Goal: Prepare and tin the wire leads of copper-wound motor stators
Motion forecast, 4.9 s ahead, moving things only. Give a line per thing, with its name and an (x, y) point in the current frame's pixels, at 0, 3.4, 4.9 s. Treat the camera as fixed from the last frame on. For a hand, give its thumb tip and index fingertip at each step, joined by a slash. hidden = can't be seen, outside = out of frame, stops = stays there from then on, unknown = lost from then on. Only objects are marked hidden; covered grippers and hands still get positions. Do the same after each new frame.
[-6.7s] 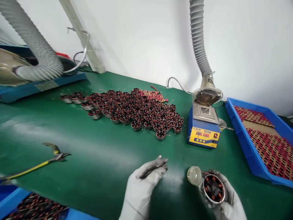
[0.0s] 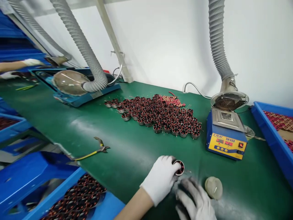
copper-wound motor stator: (178, 167) hidden (239, 199)
left hand: (175, 172)/(180, 168) (205, 177)/(201, 166) (177, 198)/(180, 192)

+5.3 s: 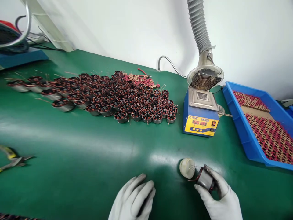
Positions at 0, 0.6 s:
copper-wound motor stator: (205, 179) (217, 175)
right hand: (196, 183)/(202, 168) (209, 179)/(213, 165)

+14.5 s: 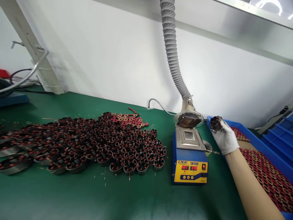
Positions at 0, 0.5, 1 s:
copper-wound motor stator: (216, 124) (238, 179) outside
right hand: (219, 120)/(219, 118) (260, 184)/(234, 157) outside

